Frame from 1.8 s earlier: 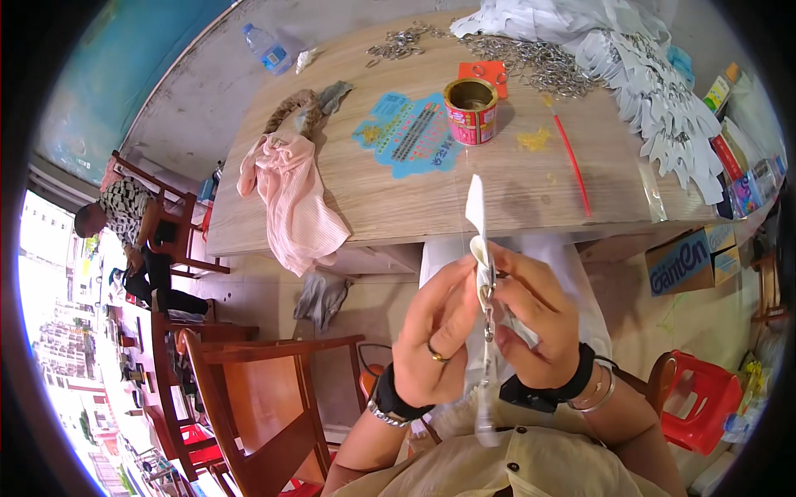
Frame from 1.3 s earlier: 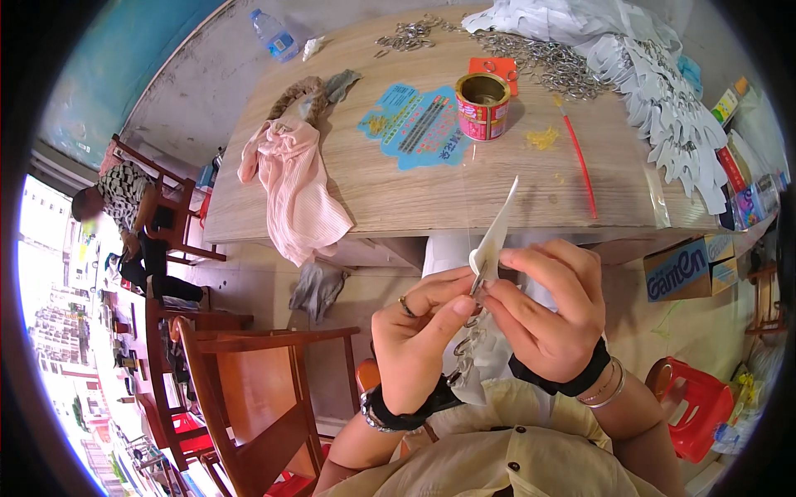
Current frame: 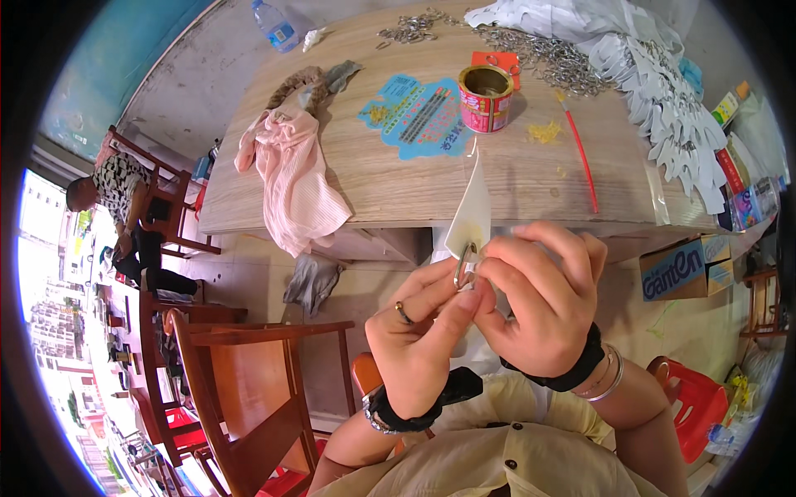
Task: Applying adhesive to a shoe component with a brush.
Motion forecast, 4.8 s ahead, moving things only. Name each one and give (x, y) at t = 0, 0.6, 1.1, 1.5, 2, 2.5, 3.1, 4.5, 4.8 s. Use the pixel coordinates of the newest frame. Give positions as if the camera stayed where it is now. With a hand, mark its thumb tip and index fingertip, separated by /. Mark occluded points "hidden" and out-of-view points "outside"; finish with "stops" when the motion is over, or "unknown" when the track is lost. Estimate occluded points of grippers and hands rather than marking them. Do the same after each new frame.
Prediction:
left hand: (467, 293)/(467, 270) (460, 296)/(460, 272) (461, 296)/(466, 276) (444, 279)/(451, 267) (443, 280)/(451, 264) (427, 263)/(437, 248) (423, 264)/(433, 250) (454, 275)/(459, 265) (457, 273)/(462, 263)
right hand: (494, 278)/(494, 268) (485, 277)/(490, 267) (489, 274)/(491, 265) (475, 280)/(477, 266) (468, 287)/(470, 265) (461, 306)/(460, 275) (482, 307)/(467, 278) (485, 274)/(484, 256) (486, 271)/(488, 253)

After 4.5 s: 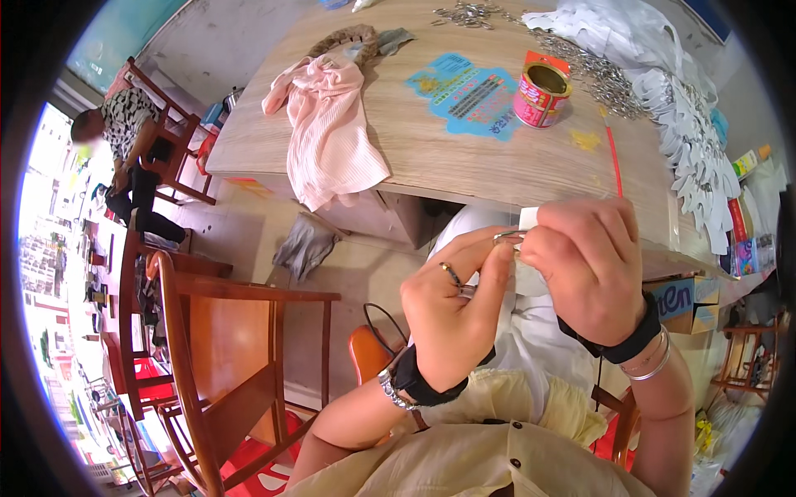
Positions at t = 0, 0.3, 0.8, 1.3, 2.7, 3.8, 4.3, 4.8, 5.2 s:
left hand: (503, 251)/(507, 242) (507, 250)/(511, 242) (501, 245)/(504, 241) (491, 238)/(497, 232) (472, 252)/(489, 238) (509, 270)/(508, 261) (512, 290)/(514, 285) (505, 283)/(504, 278) (503, 274)/(493, 278)
right hand: (534, 255)/(540, 236) (532, 254)/(541, 234) (518, 257)/(535, 248) (509, 267)/(510, 249) (520, 297)/(501, 262) (550, 263)/(552, 234) (566, 260)/(556, 251) (549, 284)/(540, 267) (536, 286)/(530, 273)

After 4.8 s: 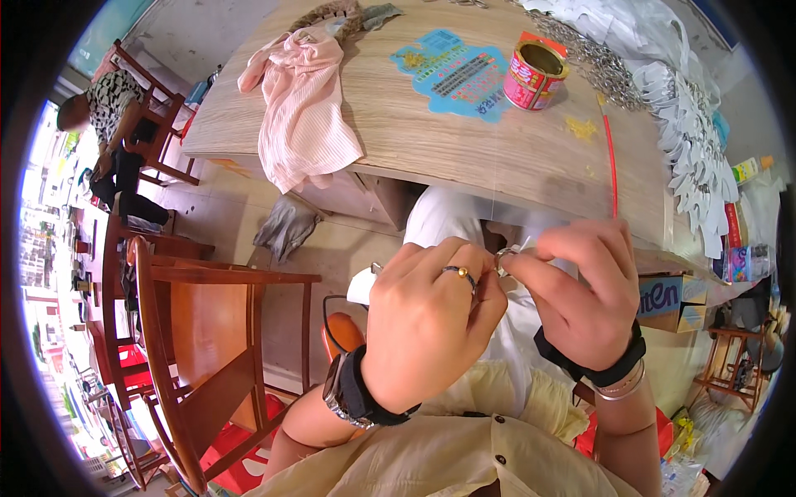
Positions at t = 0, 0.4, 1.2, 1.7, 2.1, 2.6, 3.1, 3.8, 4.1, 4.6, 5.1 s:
left hand: (482, 280)/(481, 275) (481, 268)/(470, 273) (482, 264)/(481, 264) (491, 271)/(489, 272) (477, 259)/(474, 256) (480, 260)/(479, 257) (483, 259)/(479, 260) (479, 255)/(482, 256) (482, 265)/(482, 262) (489, 267)/(483, 262) (489, 264)/(485, 262)
right hand: (532, 283)/(523, 265) (517, 284)/(510, 269) (510, 262)/(532, 255) (517, 264)/(536, 254) (507, 264)/(530, 257) (521, 248)/(542, 243) (517, 249)/(528, 239) (529, 254)/(544, 238) (532, 259)/(538, 235) (527, 264)/(532, 246) (526, 258)/(539, 242)

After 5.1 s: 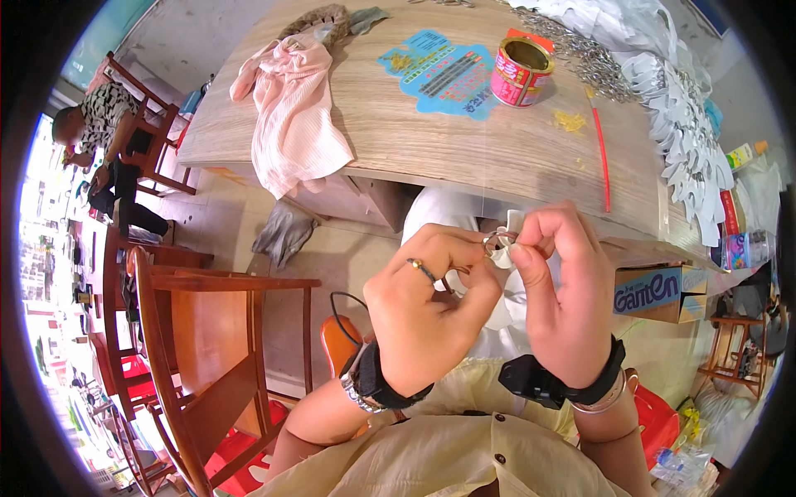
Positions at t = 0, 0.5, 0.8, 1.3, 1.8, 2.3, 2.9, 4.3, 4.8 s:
left hand: (481, 259)/(477, 257) (471, 256)/(469, 250) (470, 256)/(471, 251) (478, 268)/(485, 266) (482, 264)/(481, 264) (482, 270)/(476, 272) (469, 265)/(475, 274) (471, 312)/(470, 312) (487, 310)/(497, 308)
right hand: (519, 252)/(530, 236) (512, 247)/(518, 233) (509, 254)/(518, 245) (526, 250)/(544, 239) (525, 249)/(524, 231) (523, 252)/(527, 244) (524, 257)/(532, 258) (535, 272)/(549, 245) (545, 298)/(543, 294)

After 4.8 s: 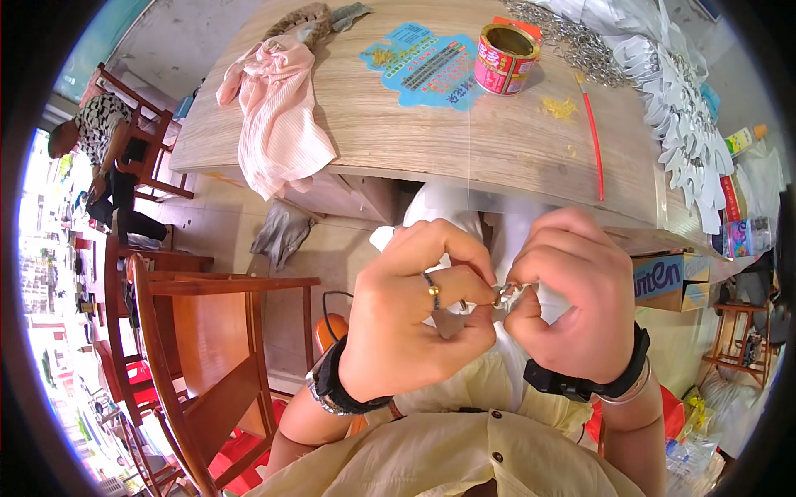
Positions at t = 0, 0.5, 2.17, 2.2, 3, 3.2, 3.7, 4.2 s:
left hand: (471, 308)/(479, 306) (474, 321)/(480, 320) (503, 363)/(519, 358) (503, 363)/(518, 359) (503, 363)/(516, 348) (494, 372)/(513, 355) (495, 370)/(511, 355) (491, 379)/(517, 373)
right hand: (533, 294)/(529, 290) (538, 299)/(532, 298) (542, 338)/(541, 355) (542, 340)/(540, 357) (553, 327)/(547, 338) (558, 324)/(550, 332) (550, 331)/(545, 342) (551, 346)/(552, 355)

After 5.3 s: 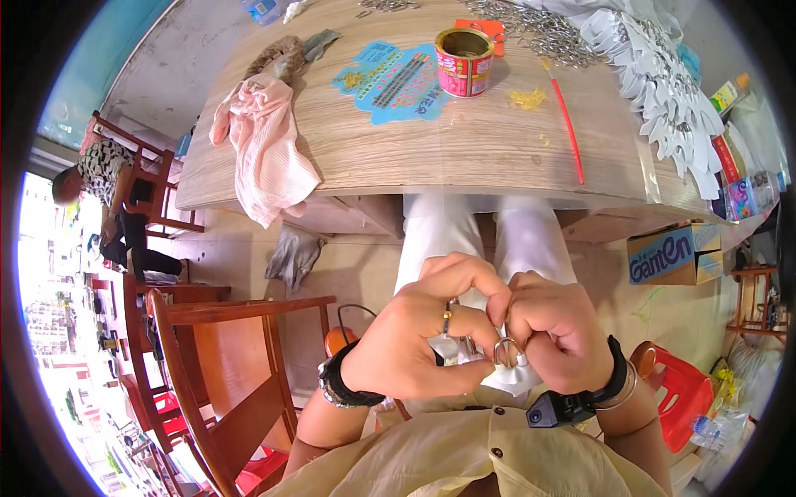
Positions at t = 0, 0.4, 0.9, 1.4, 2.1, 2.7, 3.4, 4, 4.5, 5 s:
left hand: (482, 372)/(495, 363) (479, 366)/(491, 355) (478, 369)/(497, 359) (478, 364)/(492, 358) (468, 354)/(487, 348) (474, 363)/(488, 353) (414, 250)/(406, 228) (484, 214)/(482, 191) (450, 192)/(449, 164) (470, 184)/(465, 169)
right hand: (533, 339)/(530, 346) (532, 334)/(530, 342) (534, 336)/(535, 340) (532, 338)/(528, 341) (536, 332)/(522, 339) (534, 330)/(534, 338) (566, 246)/(550, 210) (544, 156)/(555, 163) (523, 153)/(520, 142) (490, 173)/(487, 164)

